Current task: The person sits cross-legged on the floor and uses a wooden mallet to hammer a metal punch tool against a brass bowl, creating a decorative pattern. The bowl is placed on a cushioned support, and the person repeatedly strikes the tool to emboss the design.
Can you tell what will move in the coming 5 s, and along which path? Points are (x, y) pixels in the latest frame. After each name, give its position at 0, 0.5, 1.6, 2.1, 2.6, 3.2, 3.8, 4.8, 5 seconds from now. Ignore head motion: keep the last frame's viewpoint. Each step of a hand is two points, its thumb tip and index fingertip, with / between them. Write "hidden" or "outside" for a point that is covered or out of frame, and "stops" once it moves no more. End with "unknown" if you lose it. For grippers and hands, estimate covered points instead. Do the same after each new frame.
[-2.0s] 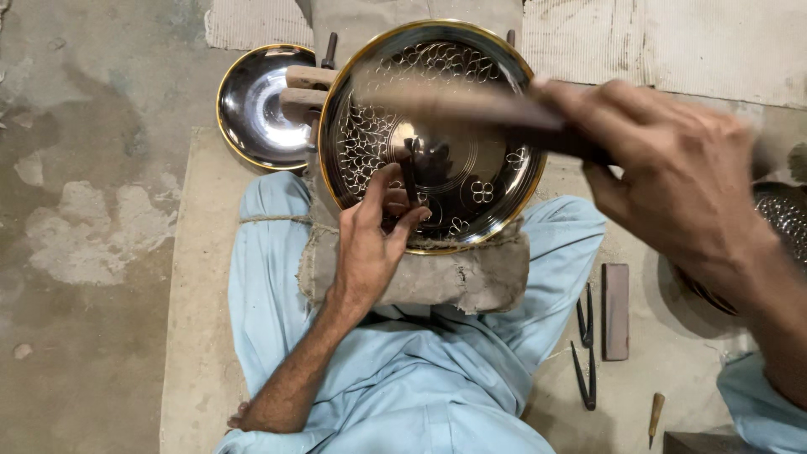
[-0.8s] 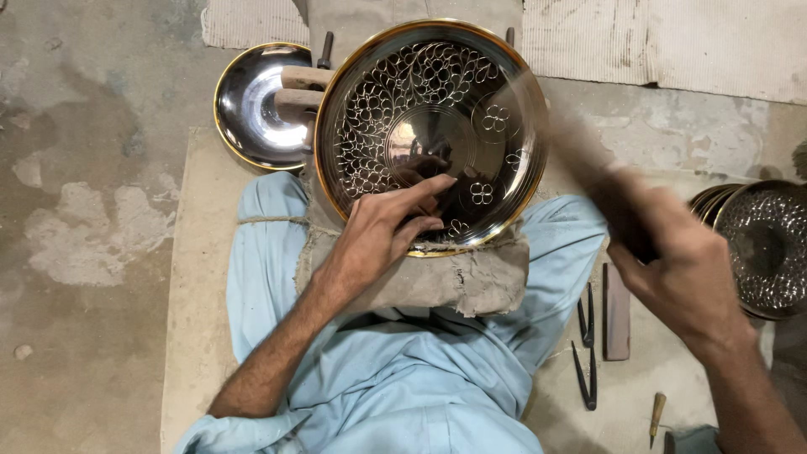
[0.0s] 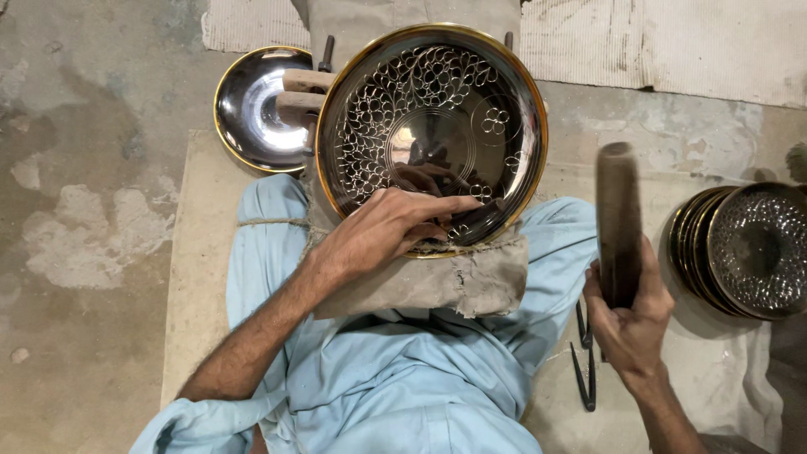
long wooden mallet stick: (618, 227) (632, 265) (576, 246) (562, 234) (556, 190) (561, 110) (535, 97) (571, 124) (601, 148)
small metal punch: (477, 217) (483, 232) (482, 219) (478, 210) (445, 193) (425, 177) (405, 181) (439, 180) (445, 187)
left hand: (442, 236)/(479, 196) (440, 242)/(482, 216) (432, 225)/(488, 201) (436, 221)/(481, 193) (430, 217)/(446, 171) (418, 210)/(417, 163) (424, 210)/(402, 169) (434, 214)/(433, 169) (435, 216)/(442, 171)
right hand: (589, 272)/(629, 228) (576, 297)/(594, 267) (567, 291)/(597, 258) (575, 283)/(596, 244) (593, 232)/(595, 180) (579, 186)/(572, 118) (596, 162)/(571, 80) (606, 196)/(585, 147) (601, 204)/(608, 152)

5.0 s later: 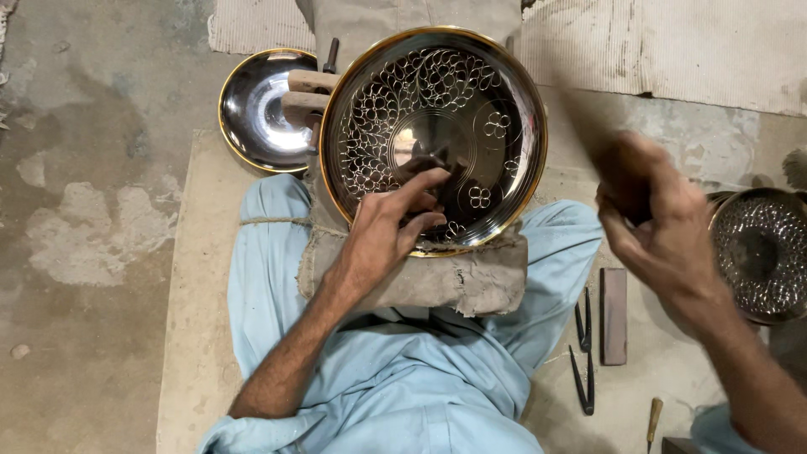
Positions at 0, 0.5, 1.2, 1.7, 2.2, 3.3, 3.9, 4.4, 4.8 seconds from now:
long wooden mallet stick: (603, 149) (641, 176) (612, 241) (629, 266) (576, 247) (560, 239) (590, 147) (547, 128) (552, 130)
small metal punch: (448, 187) (467, 204) (476, 221) (477, 232) (478, 216) (477, 210) (437, 177) (420, 174) (414, 178)
left hand: (438, 216)/(445, 171) (446, 230)/(470, 185) (420, 239)/(476, 201) (434, 239)/(476, 215) (440, 224)/(485, 200) (434, 214)/(479, 195) (427, 205)/(435, 159) (423, 203)/(413, 155) (421, 203)/(403, 156)
right hand: (602, 205)/(610, 153) (595, 241)/(603, 209) (572, 281)/(595, 244) (564, 294)/(578, 265) (565, 288)/(594, 262) (570, 275)/(591, 248) (586, 201)/(620, 144) (592, 157)/(576, 103) (599, 166)/(573, 100)

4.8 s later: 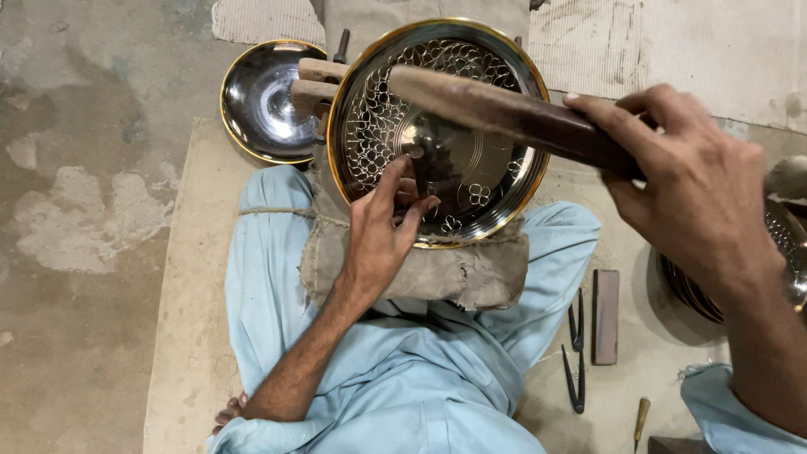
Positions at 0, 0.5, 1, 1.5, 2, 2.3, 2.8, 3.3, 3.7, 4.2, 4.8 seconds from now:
long wooden mallet stick: (561, 130) (554, 99) (590, 92) (630, 117) (633, 145) (556, 205) (557, 227) (585, 222) (618, 249) (573, 228) (643, 204)
small metal punch: (420, 175) (421, 172) (442, 171) (469, 182) (477, 191) (477, 196) (476, 208) (472, 185) (487, 213) (487, 207) (476, 188)
left hand: (426, 201)/(410, 153) (435, 202)/(420, 157) (432, 202)/(442, 161) (444, 211)/(468, 167) (447, 218)/(472, 170) (444, 221)/(473, 176) (435, 225)/(477, 191) (444, 211)/(473, 168) (444, 215)/(491, 197) (453, 217)/(491, 198) (444, 206)/(474, 174)
right hand: (607, 168)/(584, 100) (601, 139)/(583, 79) (606, 167)/(608, 107) (596, 206)/(610, 168) (584, 231)/(596, 197) (584, 235)/(590, 207) (576, 253)/(578, 232) (560, 271)/(597, 237) (560, 273)/(587, 257) (561, 281)/(598, 245) (578, 253)/(600, 222)

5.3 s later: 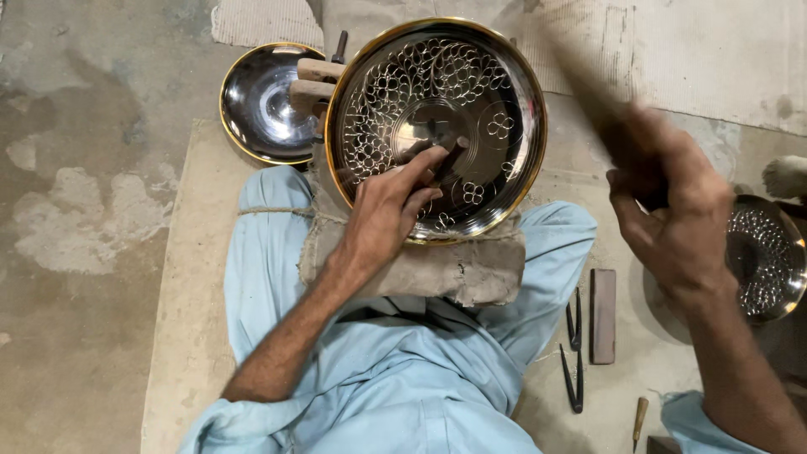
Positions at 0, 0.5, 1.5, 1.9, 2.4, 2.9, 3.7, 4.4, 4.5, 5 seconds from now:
long wooden mallet stick: (605, 113) (556, 98) (545, 113) (557, 131) (575, 134) (584, 145) (575, 157) (561, 174) (610, 178) (622, 152)
small metal punch: (449, 160) (418, 165) (401, 173) (407, 177) (417, 167) (432, 165) (453, 169) (466, 176) (466, 176) (470, 181)
left hand: (433, 194)/(441, 148) (425, 193)/(418, 149) (424, 190)/(394, 161) (427, 192)/(398, 155) (433, 193)/(412, 151) (431, 195)/(431, 149) (439, 201)/(450, 155) (448, 206)/(462, 161) (447, 208)/(463, 164) (444, 211)/(466, 166)
right hand: (609, 179)/(630, 116) (598, 146)/(587, 83) (587, 142)/(552, 70) (589, 136)/(535, 93) (601, 147)/(564, 104) (609, 166)/(593, 125) (606, 186)/(605, 136) (596, 209)/(600, 158) (594, 200)/(615, 159) (592, 216)/(606, 174)

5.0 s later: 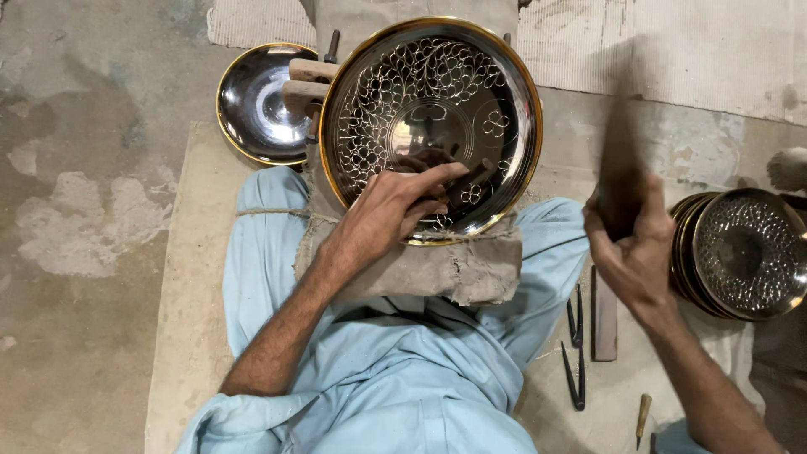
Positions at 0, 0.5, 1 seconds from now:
long wooden mallet stick: (624, 145) (646, 151) (597, 185)
small metal punch: (469, 178) (471, 186) (449, 147)
left hand: (443, 208)/(464, 163) (441, 213)/(464, 169) (433, 178)/(450, 133)
right hand: (594, 211)/(608, 167) (587, 226)/(598, 188) (602, 239)/(620, 188)

